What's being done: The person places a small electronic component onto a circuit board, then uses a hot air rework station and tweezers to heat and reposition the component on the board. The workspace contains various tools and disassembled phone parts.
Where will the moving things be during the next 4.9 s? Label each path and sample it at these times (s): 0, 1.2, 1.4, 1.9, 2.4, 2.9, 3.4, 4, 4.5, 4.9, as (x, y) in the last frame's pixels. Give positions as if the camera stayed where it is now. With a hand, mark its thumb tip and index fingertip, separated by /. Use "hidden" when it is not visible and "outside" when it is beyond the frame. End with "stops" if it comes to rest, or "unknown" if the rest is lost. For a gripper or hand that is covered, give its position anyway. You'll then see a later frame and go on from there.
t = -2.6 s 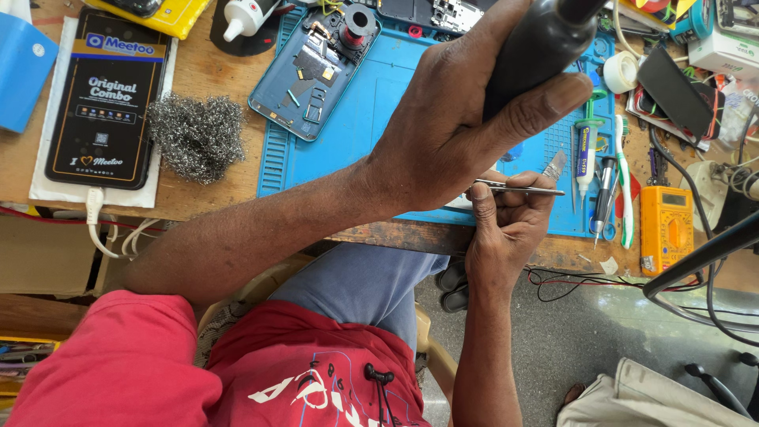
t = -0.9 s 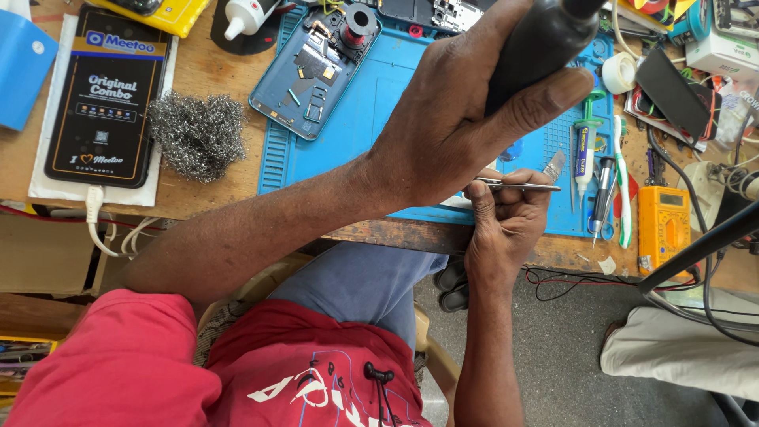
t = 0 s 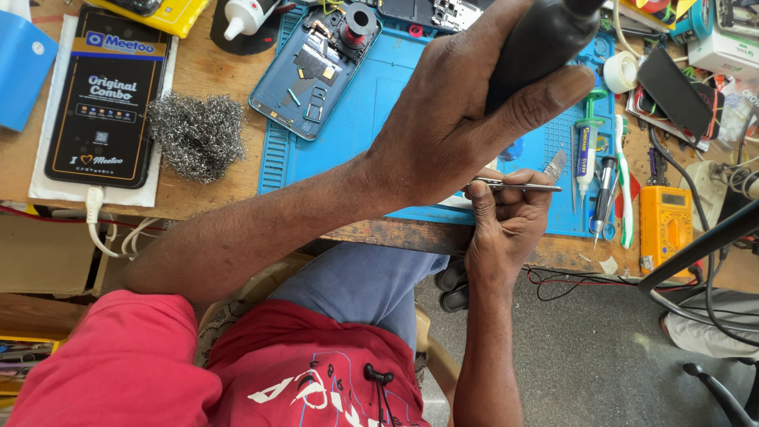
left hand: (543, 105)/(557, 38) (543, 99)/(553, 36) (542, 102)/(553, 36) (547, 97)/(548, 39) (542, 102)/(547, 41) (558, 99)/(548, 42) (543, 109)/(554, 38) stops

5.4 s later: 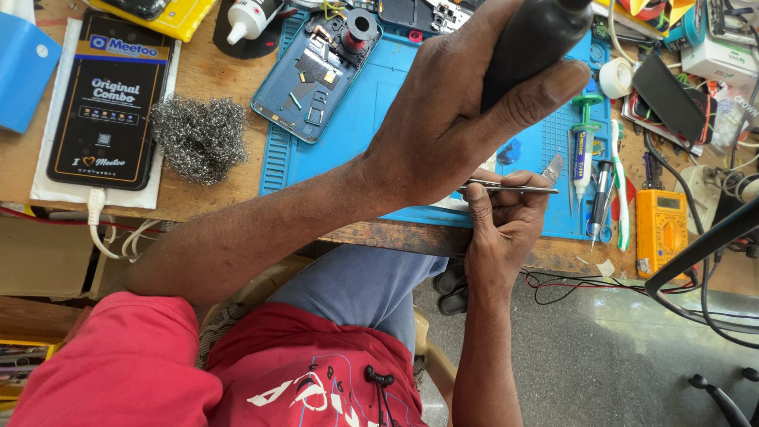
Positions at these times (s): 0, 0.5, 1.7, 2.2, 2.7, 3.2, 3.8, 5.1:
left hand: (542, 97)/(554, 36) (545, 107)/(554, 41) (538, 104)/(552, 36) (537, 101)/(551, 36) (541, 106)/(547, 41) (539, 111)/(549, 44) (543, 113)/(550, 47) (541, 104)/(554, 35)

